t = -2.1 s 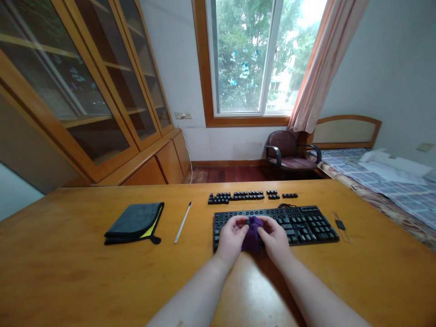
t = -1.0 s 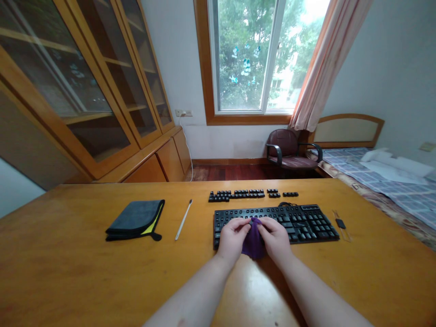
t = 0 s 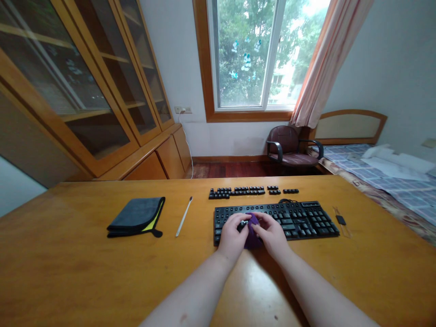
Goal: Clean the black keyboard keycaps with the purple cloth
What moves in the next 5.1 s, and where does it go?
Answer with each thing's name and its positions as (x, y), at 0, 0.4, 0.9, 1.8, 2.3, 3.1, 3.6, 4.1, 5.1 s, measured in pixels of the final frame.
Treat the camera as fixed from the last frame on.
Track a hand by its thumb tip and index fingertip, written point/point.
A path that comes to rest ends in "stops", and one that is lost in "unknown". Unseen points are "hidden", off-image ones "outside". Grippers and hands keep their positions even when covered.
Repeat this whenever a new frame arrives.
purple cloth: (253, 234) (252, 239) (259, 234) (263, 247) (264, 249) (267, 245) hidden hidden hidden
black keycap: (242, 225) (244, 227) (245, 214) (248, 217) (249, 216) (245, 217) (245, 220) hidden hidden
left hand: (247, 224)/(251, 217) (249, 225)/(255, 218) (243, 217)/(247, 207) (247, 219)/(248, 207) (249, 227)/(243, 213) stops
right hand: (252, 224)/(251, 215) (253, 221)/(252, 220) (263, 217)/(258, 212) (254, 223)/(248, 216) (254, 217)/(250, 214) (249, 218)/(244, 216) (250, 221)/(245, 222) (241, 203)/(239, 204) (236, 199)/(235, 198)

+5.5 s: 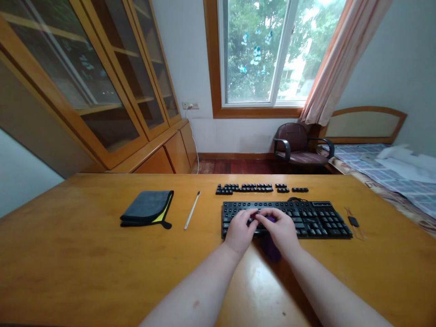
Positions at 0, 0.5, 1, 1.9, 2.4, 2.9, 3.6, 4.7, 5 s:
purple cloth: (271, 245) (266, 231) (258, 230) (260, 234) (263, 224) (262, 227) (257, 231) (259, 229) (260, 230)
right hand: (259, 215)/(260, 216) (267, 216)/(265, 205) (264, 215)/(261, 205) (266, 217)/(263, 217) (269, 211)/(267, 207) (267, 212)/(262, 209) (263, 217)/(261, 217) (263, 216)/(260, 214) (258, 219)/(259, 218)

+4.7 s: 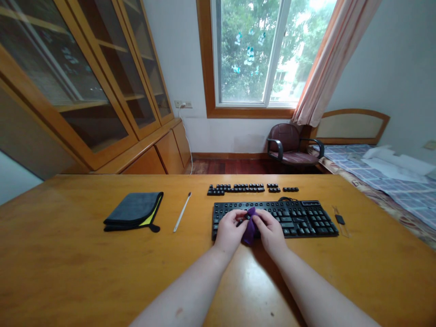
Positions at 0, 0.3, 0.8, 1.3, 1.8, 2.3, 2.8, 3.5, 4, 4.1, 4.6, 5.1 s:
purple cloth: (250, 230) (251, 230) (253, 230) (252, 241) (255, 245) (266, 227) hidden hidden hidden hidden hidden hidden
black keycap: (242, 220) (241, 225) (241, 220) (243, 211) (246, 216) (251, 202) (239, 214) (240, 216) hidden hidden hidden hidden
left hand: (247, 222)/(247, 213) (245, 225)/(250, 219) (248, 221)/(249, 213) (241, 214)/(243, 205) (246, 218)/(247, 211) (248, 226)/(237, 206) (247, 226)/(230, 206) (242, 225)/(229, 207) (247, 225)/(230, 207) stops
right hand: (254, 217)/(250, 215) (248, 220)/(250, 219) (256, 212)/(255, 210) (257, 223)/(254, 223) (249, 221)/(246, 214) (252, 205)/(251, 202) (243, 215)/(237, 214) (244, 218)/(238, 218) (238, 205)/(237, 206) (234, 198)/(232, 195) (226, 197)/(224, 196) (230, 200)/(230, 197)

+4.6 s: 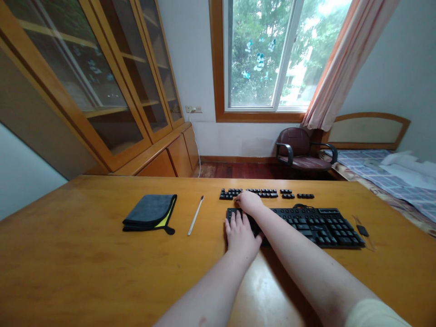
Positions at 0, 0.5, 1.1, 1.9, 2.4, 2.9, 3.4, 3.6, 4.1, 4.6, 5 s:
purple cloth: hidden hidden (272, 245) (268, 230) (265, 235) (264, 239) (269, 236) (267, 234) stops
black keycap: (234, 198) (242, 200) (265, 223) (261, 219) (264, 222) stops
left hand: (260, 233)/(244, 212) (260, 232)/(244, 211) (263, 228)/(270, 216) (260, 223)/(261, 215) (264, 226)/(261, 221) (261, 226)/(262, 225) (267, 230)/(262, 222) (265, 227)/(261, 219) (264, 226)/(259, 217) (261, 224)/(264, 217) (262, 223)/(263, 221)
right hand: (238, 201)/(235, 200) (242, 204)/(242, 202) (267, 223)/(271, 218) (272, 220)/(268, 210) (270, 222)/(264, 216) (267, 227)/(266, 222) (271, 223)/(267, 221) (271, 223)/(266, 220) (268, 225)/(265, 221) (269, 223)/(265, 217) (265, 227)/(265, 223)

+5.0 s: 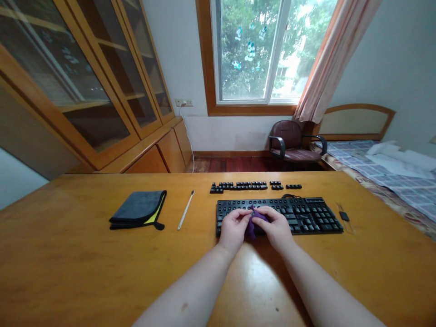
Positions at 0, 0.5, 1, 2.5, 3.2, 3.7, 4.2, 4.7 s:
purple cloth: (254, 223) (255, 229) (256, 220) (257, 226) (266, 234) (263, 229) (265, 231) (268, 229)
black keycap: (251, 213) (252, 212) (248, 211) (245, 217) (248, 209) (249, 213) (249, 212) (259, 207)
left hand: (251, 214)/(252, 213) (256, 218)/(252, 210) (251, 216)/(247, 208) (251, 218)/(253, 211) (247, 212)/(247, 204) (247, 216)/(248, 202) (249, 213)/(247, 204) (248, 221)/(235, 202)
right hand: (253, 218)/(253, 214) (257, 214)/(256, 215) (260, 213)/(258, 210) (259, 212)/(264, 215) (262, 215)/(256, 213) (253, 218)/(250, 210) (254, 216)/(251, 210) (261, 208)/(259, 202)

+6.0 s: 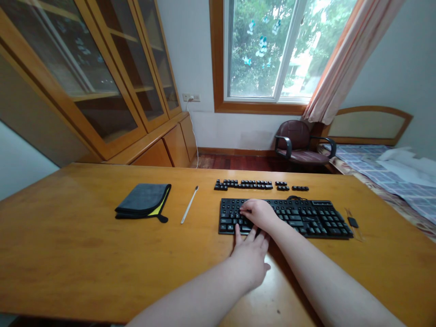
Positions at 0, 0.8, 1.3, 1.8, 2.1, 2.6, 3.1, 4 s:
purple cloth: hidden hidden hidden hidden (254, 203) (249, 230) (243, 228) (248, 240)
black keycap: (224, 188) (224, 188) (224, 189) (224, 188) (236, 214) (236, 223) (232, 222) (246, 222)
left hand: (273, 265)/(274, 233) (222, 187)/(223, 187) (225, 190)/(226, 188) (227, 190)/(229, 188) (242, 215)/(242, 211) (244, 223)/(245, 219) (241, 222)/(242, 217) (245, 226)/(247, 220)
right hand: (242, 211)/(240, 212) (244, 209)/(239, 206) (244, 210)/(239, 208) (249, 208)/(242, 206) (257, 207)/(251, 198) (256, 213)/(254, 209) (248, 228)/(245, 212) (251, 224)/(251, 222)

